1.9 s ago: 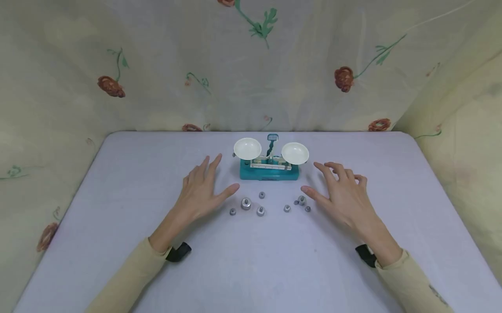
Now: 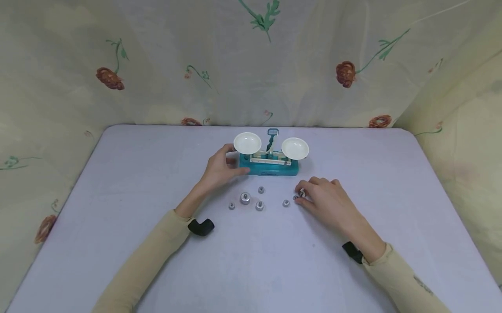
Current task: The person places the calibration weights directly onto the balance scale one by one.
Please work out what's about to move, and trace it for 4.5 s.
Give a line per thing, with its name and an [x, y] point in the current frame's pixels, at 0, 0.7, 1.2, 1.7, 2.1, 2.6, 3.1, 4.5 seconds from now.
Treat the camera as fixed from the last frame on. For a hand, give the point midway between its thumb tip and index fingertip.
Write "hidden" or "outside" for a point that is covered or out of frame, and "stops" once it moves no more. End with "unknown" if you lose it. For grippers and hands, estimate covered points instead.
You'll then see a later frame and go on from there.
medium silver calibration weight: [302, 194] [302, 194] [302, 192] [304, 181] [306, 173] [305, 169] [304, 158] [294, 147]
right hand: [300, 195] [300, 195] [300, 194] [303, 181] [304, 176] [303, 171] [301, 160] [294, 149]

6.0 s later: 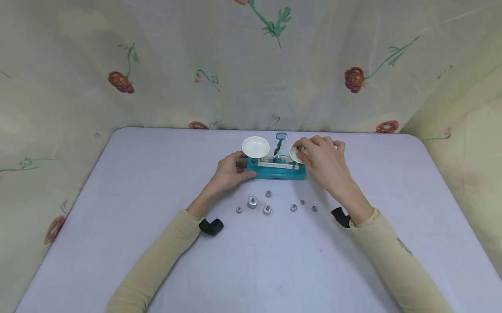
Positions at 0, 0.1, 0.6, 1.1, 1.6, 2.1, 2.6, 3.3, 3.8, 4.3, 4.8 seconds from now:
right hand: [299, 152] [299, 152] [298, 151] [298, 151] [301, 153] [300, 161] [297, 173] [294, 186] [292, 194] [293, 201] [293, 204]

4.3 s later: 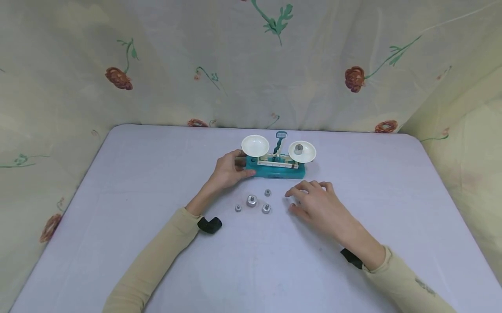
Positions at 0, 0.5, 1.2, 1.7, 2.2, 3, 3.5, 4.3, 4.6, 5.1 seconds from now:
small silver calibration weight: [292, 205] [292, 205] [292, 205] [292, 205] [292, 206] [293, 206] [293, 206] [293, 198] [295, 193] [299, 184]
right hand: [292, 200] [292, 203] [291, 205] [292, 205] [293, 206] [294, 206] [295, 205] [295, 198] [296, 194] [299, 185]

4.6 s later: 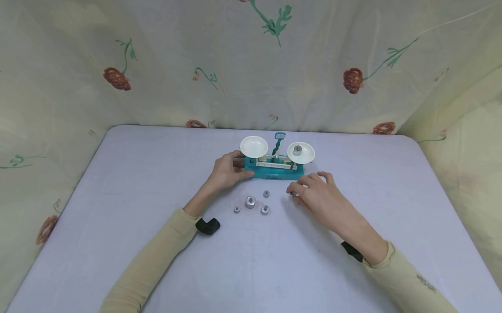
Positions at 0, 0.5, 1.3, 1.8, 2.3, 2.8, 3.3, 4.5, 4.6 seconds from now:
small silver calibration weight: [294, 194] [297, 185] [300, 175] [299, 170] [299, 165] [299, 158] [300, 153] stops
right hand: [295, 195] [298, 186] [300, 178] [299, 173] [299, 168] [298, 161] stops

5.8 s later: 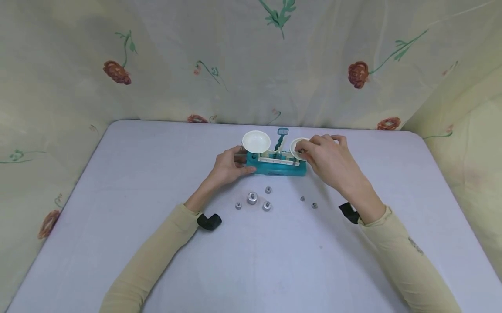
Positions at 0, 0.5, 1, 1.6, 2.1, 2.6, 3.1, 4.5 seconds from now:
right hand: [303, 154] [304, 154] [306, 157] [307, 169] [306, 179] [305, 187] [304, 193] [302, 199]

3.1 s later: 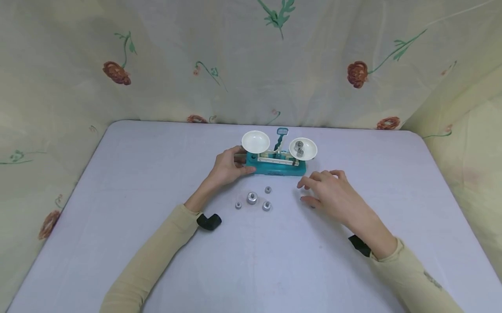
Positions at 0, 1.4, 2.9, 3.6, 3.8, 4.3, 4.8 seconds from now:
tiny silver calibration weight: hidden [302, 197] [302, 187] [307, 176] [310, 172] [311, 163] [309, 155]
right hand: [303, 193] [302, 199] [305, 189] [308, 179] [310, 175] [312, 167] [310, 160]

